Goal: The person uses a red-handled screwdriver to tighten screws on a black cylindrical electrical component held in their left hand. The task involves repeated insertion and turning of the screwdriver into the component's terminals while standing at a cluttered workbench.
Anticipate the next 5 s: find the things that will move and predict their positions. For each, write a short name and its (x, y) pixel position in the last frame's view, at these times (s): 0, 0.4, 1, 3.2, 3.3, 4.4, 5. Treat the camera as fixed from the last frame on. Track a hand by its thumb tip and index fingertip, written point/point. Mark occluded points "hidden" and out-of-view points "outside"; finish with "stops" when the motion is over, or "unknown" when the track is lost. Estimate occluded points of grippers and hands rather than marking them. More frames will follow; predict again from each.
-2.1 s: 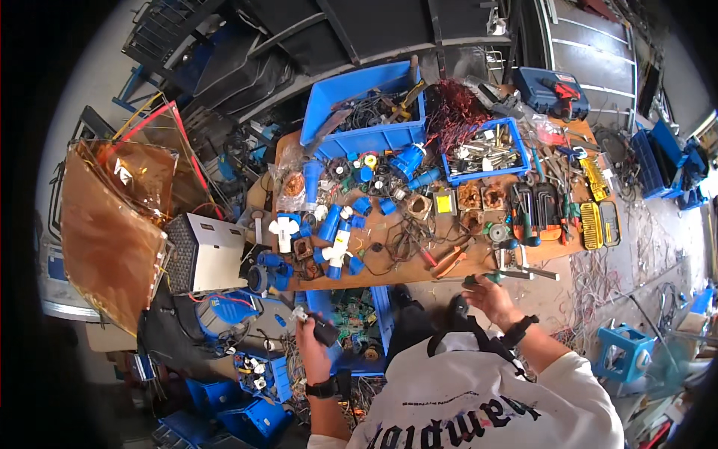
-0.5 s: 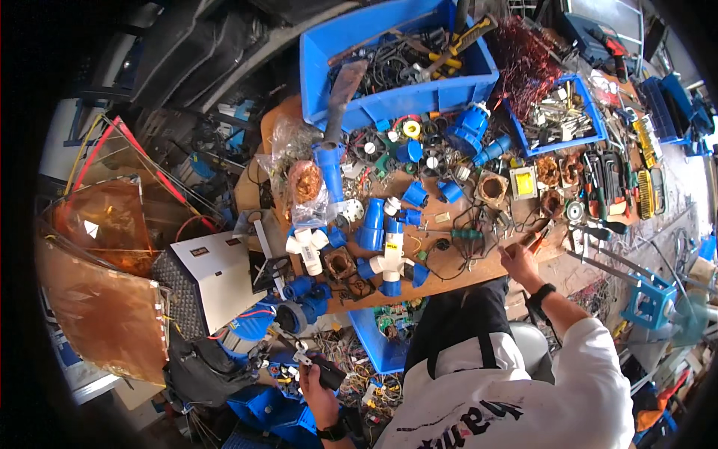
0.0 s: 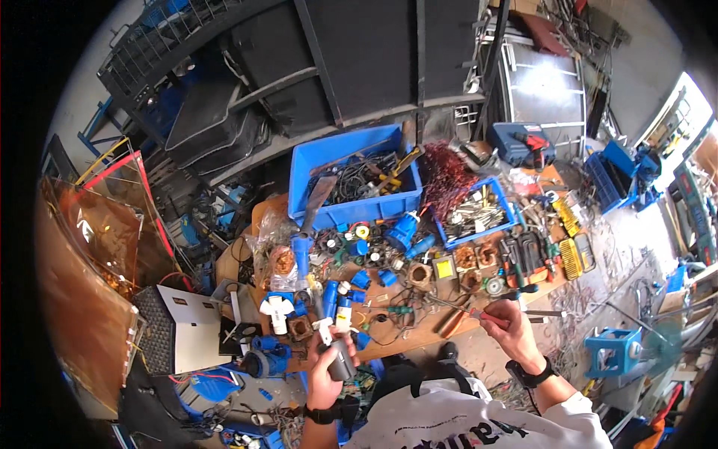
black cylindrical plug component with cable stub: (337, 357) (462, 340) (529, 360) (532, 372) (532, 372) (502, 384) (483, 388)
red-handled screwdriver: (480, 315) (609, 323) (659, 350) (661, 393) (661, 393) (599, 379) (587, 388)
left hand: (333, 349)/(336, 328) (484, 357)/(468, 315) (551, 369)/(527, 322) (544, 372)/(539, 341) (544, 372)/(538, 341) (518, 387)/(488, 353) (504, 386)/(485, 365)
right hand: (484, 324)/(488, 314) (612, 310)/(605, 293) (657, 334)/(647, 305) (625, 394)/(640, 377) (625, 394)/(639, 377) (586, 375)/(579, 365) (575, 381)/(566, 373)

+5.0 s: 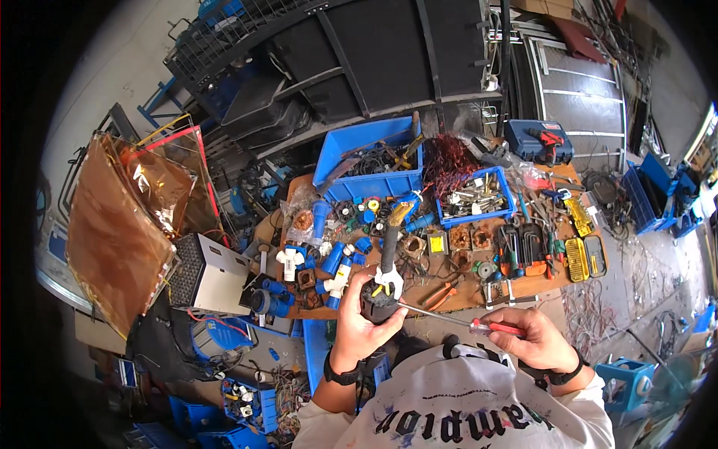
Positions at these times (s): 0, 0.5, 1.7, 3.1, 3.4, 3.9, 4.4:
black cylindrical plug component with cable stub: (380, 299) (385, 297) (382, 301) (391, 300) (378, 312) (325, 305) (304, 296)
red-handled screwdriver: (476, 326) (479, 323) (470, 328) (472, 323) (456, 327) (392, 321) (338, 315)
left hand: (406, 310)/(384, 275) (408, 308)/(385, 280) (404, 310)/(382, 287) (412, 309)/(391, 288) (398, 319)/(377, 299) (343, 314)/(326, 296) (321, 306)/(309, 286)
right hand: (492, 337)/(484, 326) (491, 337)/(483, 324) (480, 344)/(473, 332) (486, 336)/(474, 329) (467, 335)/(457, 330) (398, 333)/(395, 314) (341, 331)/(349, 316)

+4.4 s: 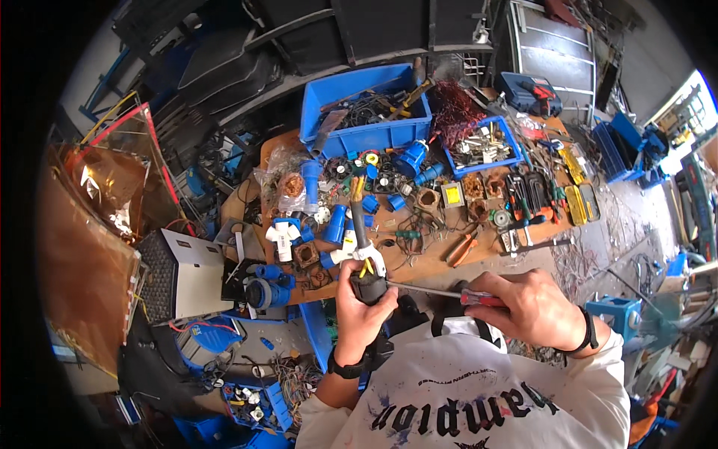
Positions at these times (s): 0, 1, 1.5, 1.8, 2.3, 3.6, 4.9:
black cylindrical plug component with cable stub: (368, 282) (362, 273) (366, 278) (369, 277) (377, 284) (372, 302) (378, 290)
red-handled screwdriver: (462, 296) (461, 303) (460, 324) (462, 324) (473, 330) (544, 264) (539, 259)
left hand: (396, 288)/(372, 267) (389, 285)/(373, 254) (394, 295)/(379, 257) (395, 292)/(383, 256) (402, 301)/(391, 259) (343, 311)/(392, 259) (384, 301)/(387, 255)
right hand: (475, 314)/(478, 293) (471, 328)/(473, 292) (471, 374)/(499, 339) (499, 357)/(504, 346) (486, 370)/(513, 366) (584, 258)/(586, 225) (576, 258)/(573, 238)

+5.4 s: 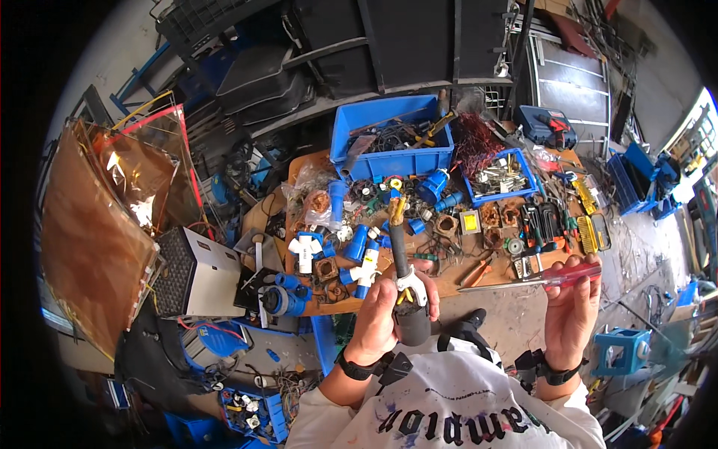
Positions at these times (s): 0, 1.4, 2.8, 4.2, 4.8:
black cylindrical plug component with cable stub: (411, 306) (422, 289) (412, 287) (410, 293) (413, 296)
red-handled screwdriver: (545, 278) (521, 277) (504, 278) (500, 289) (503, 291)
left hand: (380, 282)/(426, 265) (402, 271)/(432, 257) (397, 267)/(424, 259) (397, 272)/(422, 266) (403, 273)/(426, 268)
right hand: (587, 281)/(590, 254) (563, 286)/(578, 258) (541, 283)/(545, 275) (527, 300)/(531, 285) (516, 306)/(529, 284)

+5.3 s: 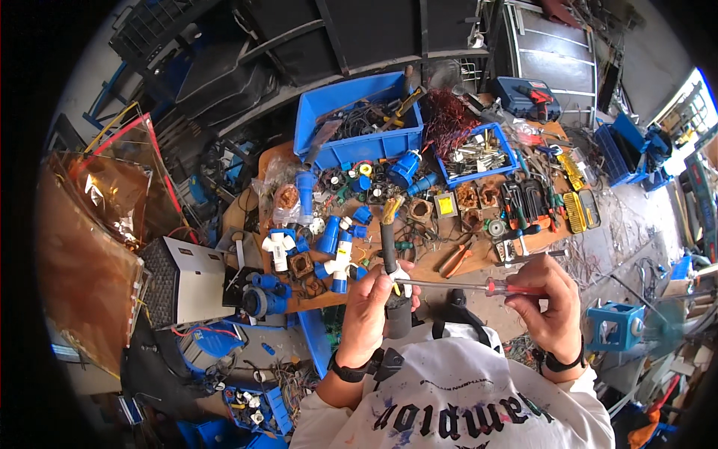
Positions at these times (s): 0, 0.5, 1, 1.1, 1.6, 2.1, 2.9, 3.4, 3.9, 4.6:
black cylindrical plug component with cable stub: (397, 297) (477, 268) (510, 257) (511, 258) (519, 256) (530, 254) (531, 257) (517, 244) (506, 244) (460, 291)
red-handled screwdriver: (490, 287) (553, 251) (575, 236) (573, 237) (579, 236) (584, 239) (591, 235) (579, 216) (568, 206) (525, 244)
left hand: (384, 274)/(408, 266) (467, 245)/(475, 240) (504, 235)/(505, 231) (504, 236)/(504, 232) (515, 233)/(515, 230) (522, 232)/(520, 222) (537, 245)/(522, 228) (520, 216)/(524, 217) (518, 215)/(517, 224) (457, 284)/(460, 278)
right hand: (507, 303)/(514, 282) (567, 264)/(568, 239) (591, 248)/(587, 225) (588, 243)/(582, 225) (587, 249)/(590, 231) (604, 243)/(596, 231) (612, 239)/(606, 222) (601, 219)/(584, 211) (594, 203)/(579, 203) (547, 239)/(535, 238)

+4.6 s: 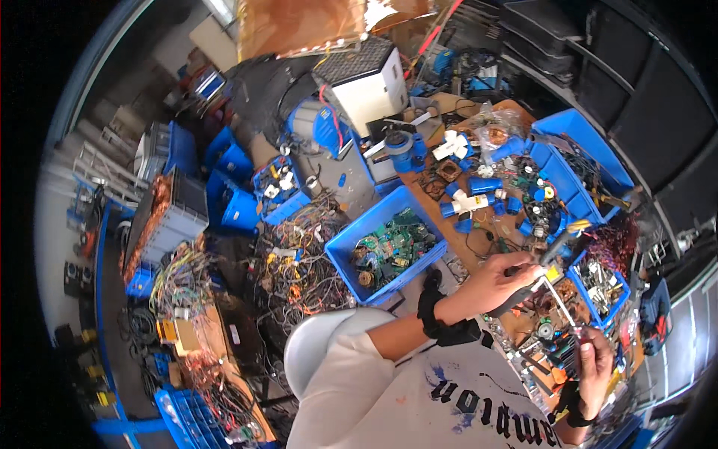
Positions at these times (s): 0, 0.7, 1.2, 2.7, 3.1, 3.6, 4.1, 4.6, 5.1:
black cylindrical plug component with cable stub: (527, 281) (303, 301) (488, 212) (525, 216) (513, 210) (504, 199) (503, 195) (498, 193) (513, 209)
red-handled screwdriver: (574, 327) (511, 288) (600, 284) (535, 296) (541, 291) (546, 273) (537, 275) (531, 273) (550, 285)
left hand: (536, 272)/(535, 278) (281, 284)/(301, 278) (492, 184)/(508, 201) (540, 201)/(543, 226) (526, 204)/(530, 220) (515, 195)/(523, 208) (514, 184)/(521, 205) (513, 185)/(520, 201) (528, 210)/(532, 218)
right hand: (586, 342)/(581, 335) (531, 296)/(523, 290) (605, 305)/(599, 295) (538, 318)/(539, 313) (539, 311)/(549, 307) (540, 290)/(561, 285) (535, 295)/(550, 291) (528, 288)/(542, 287) (545, 301)/(563, 295)

